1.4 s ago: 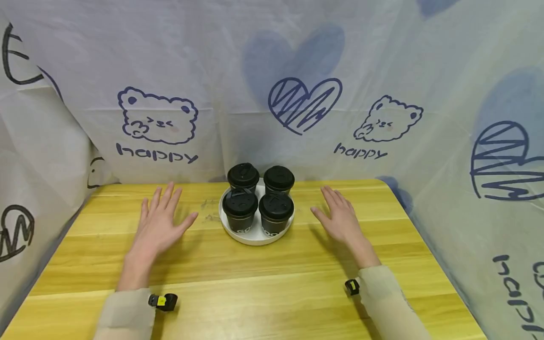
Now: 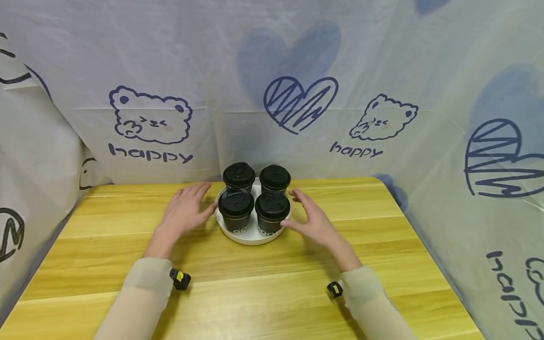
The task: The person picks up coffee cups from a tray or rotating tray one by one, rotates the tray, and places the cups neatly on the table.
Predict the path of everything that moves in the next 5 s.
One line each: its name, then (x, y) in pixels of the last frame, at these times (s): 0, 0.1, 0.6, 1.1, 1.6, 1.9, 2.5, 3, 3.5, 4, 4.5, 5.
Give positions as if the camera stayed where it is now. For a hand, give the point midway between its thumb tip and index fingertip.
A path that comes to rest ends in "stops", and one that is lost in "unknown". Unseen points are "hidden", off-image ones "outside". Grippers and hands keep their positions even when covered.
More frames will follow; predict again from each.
black lidded coffee cup: (272, 212) (272, 212) (272, 212) (272, 213) (272, 213) (272, 212) (272, 212) (274, 211) (276, 209) (278, 206) (287, 204) (301, 203)
left hand: (214, 191) (215, 192) (217, 201) (220, 206) stops
right hand: (284, 202) (283, 203) (278, 206) (272, 208) (271, 208) (270, 208) (270, 210) (272, 209) (274, 208) (276, 205) (284, 204) (296, 203)

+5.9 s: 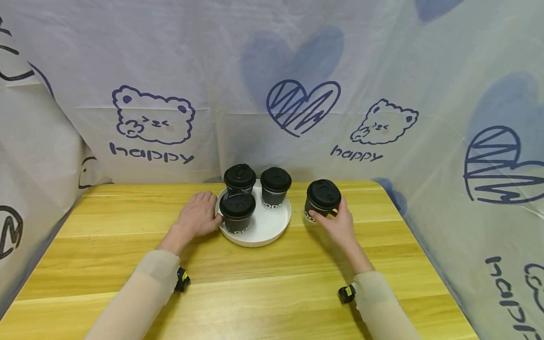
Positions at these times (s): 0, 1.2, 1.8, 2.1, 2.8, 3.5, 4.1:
black lidded coffee cup: (322, 201) (346, 196) (361, 192) (367, 190) (372, 190) stops
right hand: (316, 201) (339, 195) (354, 191) (361, 189) (366, 189) (370, 187) (369, 179)

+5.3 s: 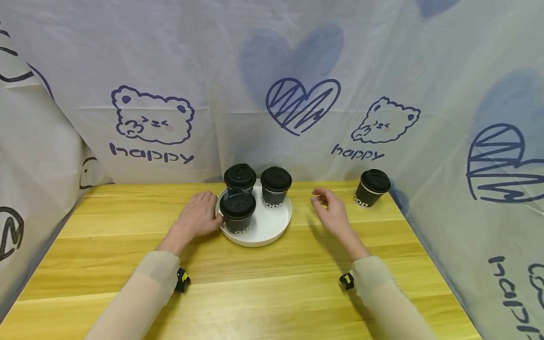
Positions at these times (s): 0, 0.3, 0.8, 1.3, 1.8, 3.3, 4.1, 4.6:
black lidded coffee cup: (275, 187) (275, 187) (275, 187) (275, 187) (277, 189) (280, 195) (281, 198) (280, 203)
black lidded coffee cup: (241, 179) (241, 179) (241, 179) (241, 179) (242, 178) (249, 180) (253, 180) (257, 181)
black lidded coffee cup: (238, 212) (238, 212) (238, 212) (238, 212) (236, 209) (232, 203) (231, 200) (231, 197)
right hand: (309, 193) (295, 200) (288, 204) (289, 206) (289, 207) (289, 205) (289, 208) (286, 213)

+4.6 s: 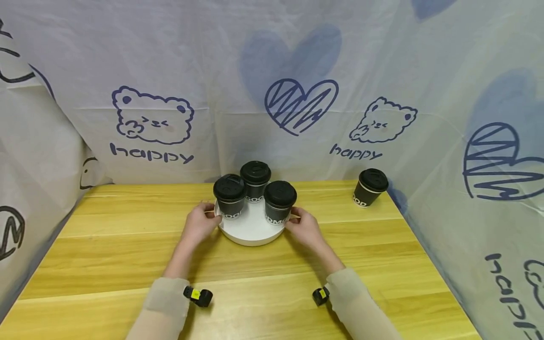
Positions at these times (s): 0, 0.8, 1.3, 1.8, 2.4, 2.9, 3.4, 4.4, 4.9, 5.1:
black lidded coffee cup: (279, 202) (280, 202) (279, 203) (279, 203) (280, 203) (279, 203) (279, 203) (288, 197) (295, 197) (299, 197)
right hand: (285, 213) (285, 202) (282, 200) (279, 200) (278, 203) (278, 203) (278, 202) (286, 197) (294, 197) (297, 197)

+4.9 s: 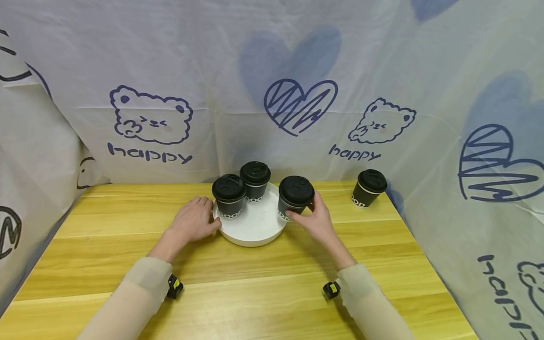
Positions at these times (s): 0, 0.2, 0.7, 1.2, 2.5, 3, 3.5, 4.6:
black lidded coffee cup: (294, 197) (298, 197) (306, 198) (315, 197) (333, 189) (338, 190) (340, 188) (342, 187)
right hand: (293, 197) (296, 198) (302, 198) (310, 197) (326, 190) (332, 190) (335, 186) (337, 188)

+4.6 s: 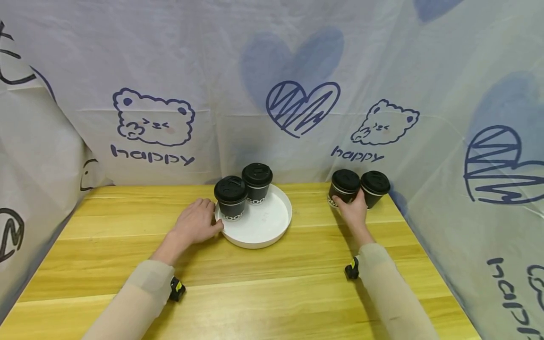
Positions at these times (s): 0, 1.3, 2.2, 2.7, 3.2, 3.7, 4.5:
right hand: (340, 189) (325, 199) (289, 202) (289, 204) (288, 207) (287, 211) (290, 203)

